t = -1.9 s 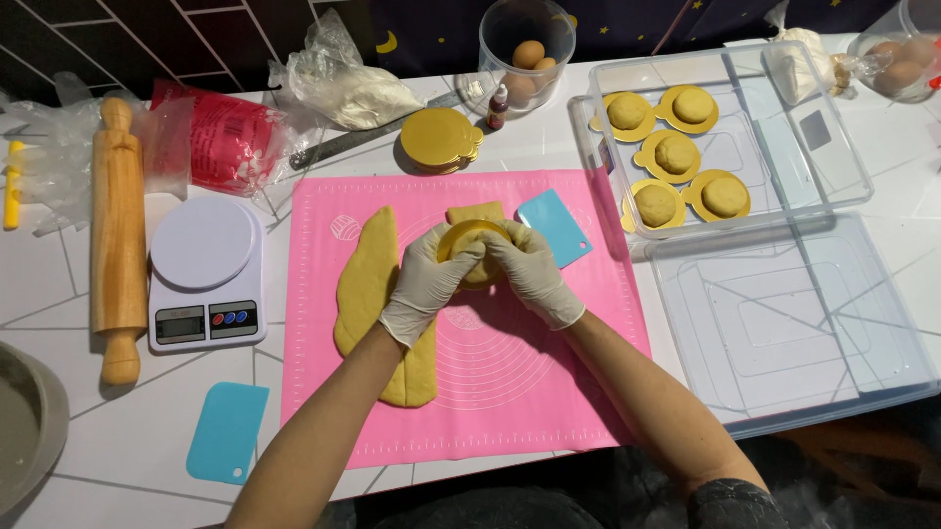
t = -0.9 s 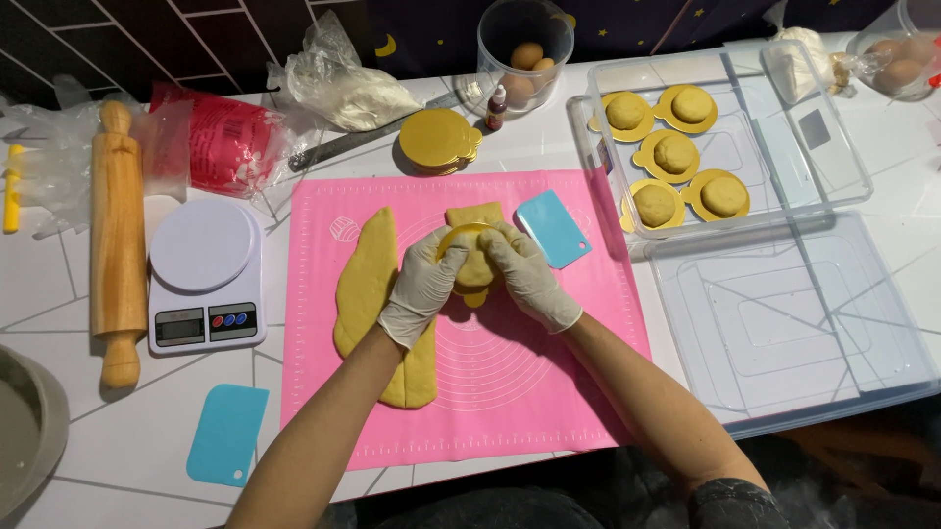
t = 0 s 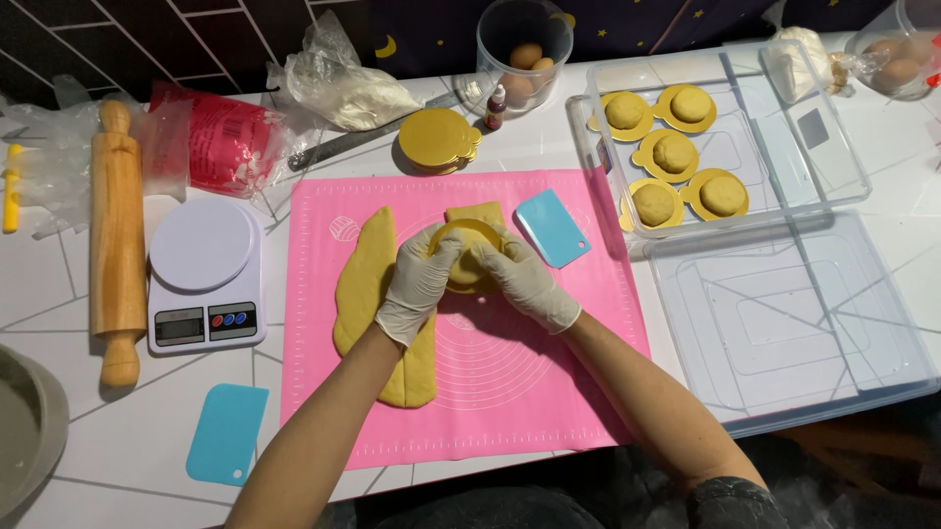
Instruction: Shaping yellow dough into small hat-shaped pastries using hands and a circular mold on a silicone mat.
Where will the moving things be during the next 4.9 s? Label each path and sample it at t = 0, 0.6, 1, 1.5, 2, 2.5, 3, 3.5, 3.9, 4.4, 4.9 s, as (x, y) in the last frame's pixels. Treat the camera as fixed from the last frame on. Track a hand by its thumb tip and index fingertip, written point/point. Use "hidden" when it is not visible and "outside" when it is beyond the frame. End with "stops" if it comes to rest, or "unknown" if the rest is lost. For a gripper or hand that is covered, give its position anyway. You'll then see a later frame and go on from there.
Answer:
left hand: (464, 236)/(465, 240) (501, 256)/(481, 238) (492, 251)/(479, 241) (481, 236)/(477, 230) (468, 229)/(464, 223) (478, 239)/(478, 239) (480, 238)/(477, 255) (470, 230)/(469, 262) (469, 228)/(464, 225) (475, 230)/(469, 222) (476, 235)/(468, 226)
right hand: (460, 249)/(471, 217) (478, 232)/(483, 220) (474, 236)/(480, 226) (487, 226)/(481, 221) (470, 233)/(477, 214) (488, 224)/(496, 197) (477, 233)/(482, 224) (469, 235)/(476, 221) (517, 220)/(505, 185) (523, 233)/(473, 214) (527, 226)/(478, 218)

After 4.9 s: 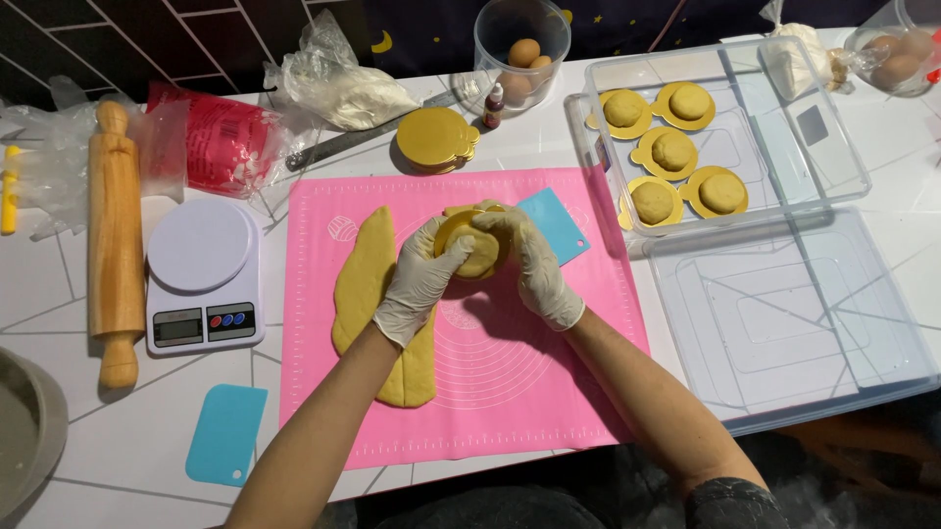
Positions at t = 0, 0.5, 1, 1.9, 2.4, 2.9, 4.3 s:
round yellow dough on gold circular base: (472, 245) (449, 226) (459, 234) (451, 230) (457, 238) (451, 226) (460, 235)
left hand: (476, 233)/(468, 225) (436, 211)/(436, 205) (462, 228)/(454, 211) (450, 226)/(439, 208) (473, 228)/(461, 205) (452, 219)/(441, 204) (463, 235)/(446, 207)
right hand: (527, 225)/(479, 216) (508, 239)/(481, 201) (506, 240)/(475, 208) (466, 252)/(478, 198) (493, 243)/(470, 208) (504, 238)/(487, 199) (509, 233)/(485, 197)

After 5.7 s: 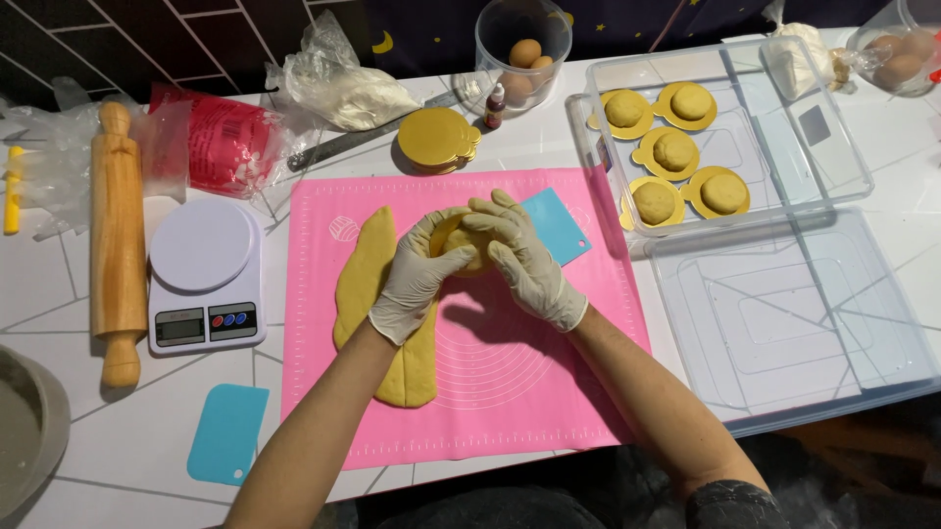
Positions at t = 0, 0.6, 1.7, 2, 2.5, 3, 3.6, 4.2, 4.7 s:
round yellow dough on gold circular base: (463, 242) (456, 234) (459, 221) (471, 225) (474, 236) (469, 241) (466, 238) (465, 233) (474, 232)
left hand: (478, 247)/(465, 210) (461, 233)/(446, 197) (452, 226)/(432, 184) (473, 233)/(452, 187) (489, 243)/(468, 206) (482, 229)/(463, 206) (481, 234)/(462, 214) (459, 222)/(450, 203) (447, 222)/(452, 202)
right hand: (496, 245)/(471, 216) (499, 243)/(475, 204) (467, 251)/(494, 186) (476, 238)/(502, 187) (482, 236)/(490, 215) (485, 232)/(479, 222) (479, 226)/(474, 219) (495, 223)/(490, 223) (497, 215)/(493, 217)

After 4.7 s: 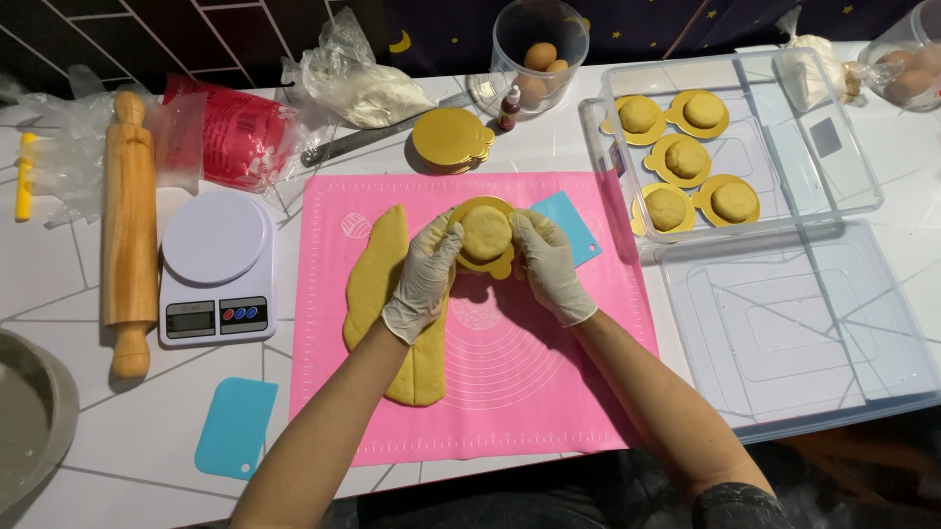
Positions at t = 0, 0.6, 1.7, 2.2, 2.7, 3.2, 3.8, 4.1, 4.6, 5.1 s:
round yellow dough on gold circular base: (485, 234) (488, 224) (497, 222) (492, 227) (474, 236) (471, 262) (705, 161) (778, 141) (752, 149) (743, 149)
left hand: (459, 223)/(464, 203) (456, 220)/(461, 202) (445, 278)/(420, 234) (444, 277)/(421, 234) (462, 288)/(448, 276) (435, 274)/(435, 272) (456, 277)/(447, 258) stops
right hand: (509, 217)/(505, 219) (513, 210)/(508, 212) (529, 213)/(518, 218) (522, 216)/(513, 220) (500, 242)/(496, 231) (491, 240)/(489, 233) (743, 154)/(736, 146) (814, 140)/(807, 132) (792, 147)/(779, 134) (732, 157)/(762, 136)

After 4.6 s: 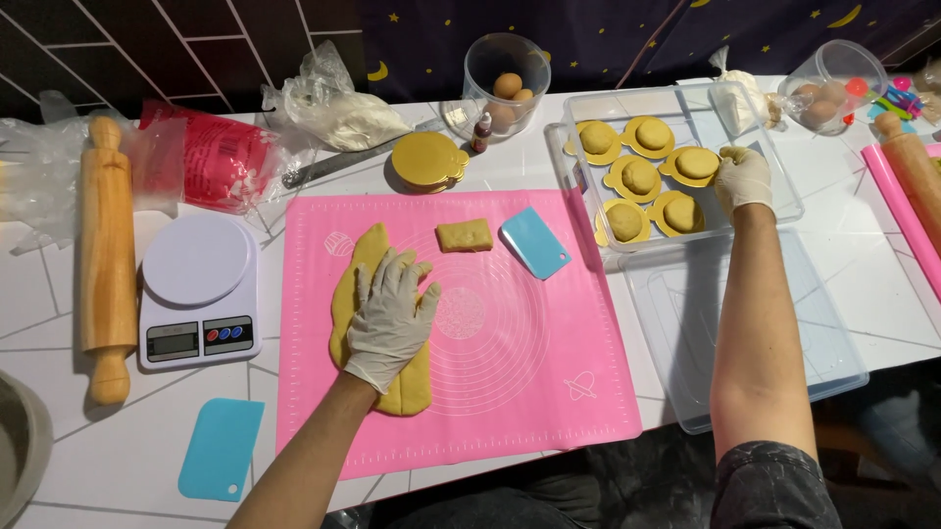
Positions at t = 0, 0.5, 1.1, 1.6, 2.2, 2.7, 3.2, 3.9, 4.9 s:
small yellow dough piece: (465, 235) (465, 235) (465, 235) (465, 235) (487, 258) (474, 271) stops
left hand: (434, 286)/(427, 270) (438, 285)/(429, 268) (444, 287)/(431, 269) (448, 262)/(437, 238) (490, 272)/(477, 254) (466, 292)/(452, 265) (420, 276)/(387, 242) (246, 368)/(205, 333) (466, 280)/(454, 254)
right hand: (728, 163)/(717, 152) (678, 172)/(702, 154) (640, 175)/(643, 166) (511, 254)/(554, 210) (515, 235)/(535, 224) (523, 236)/(541, 217) stops

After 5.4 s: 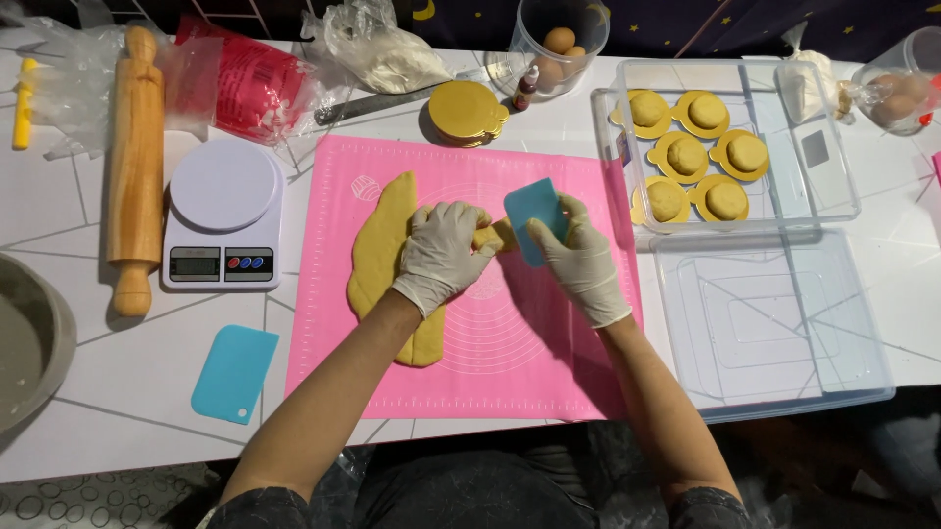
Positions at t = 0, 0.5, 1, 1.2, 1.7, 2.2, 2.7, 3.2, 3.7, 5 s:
blue plastic dough scraper: (535, 219) (512, 232) (507, 196) (575, 177) (588, 175) (582, 175) (584, 176) (582, 179) (530, 208) (539, 214)
small yellow dough piece: (497, 237) (488, 239) (489, 237) (512, 224) (512, 224) (512, 224) (512, 224) (508, 229) (497, 231) (512, 234)
small square yellow dough piece: hidden hidden hidden (489, 240) (479, 220) (227, 173) (231, 187) stops
left hand: (495, 248)/(486, 225) (493, 246)/(483, 237) (495, 247)/(483, 223) (496, 251)/(485, 231) (495, 227)/(486, 205) (235, 170)/(220, 167) (508, 227)/(520, 188) (520, 241)/(512, 202) (500, 236)/(489, 222) (513, 256)/(506, 219)
right hand: (532, 223)/(557, 201) (510, 243)/(523, 189) (505, 197)/(526, 171) (568, 164)/(581, 155) (587, 162)/(595, 156) (581, 163)/(589, 157) (583, 164)/(592, 156) (578, 167)/(589, 157) (533, 212)/(552, 186) (542, 219)/(556, 176)

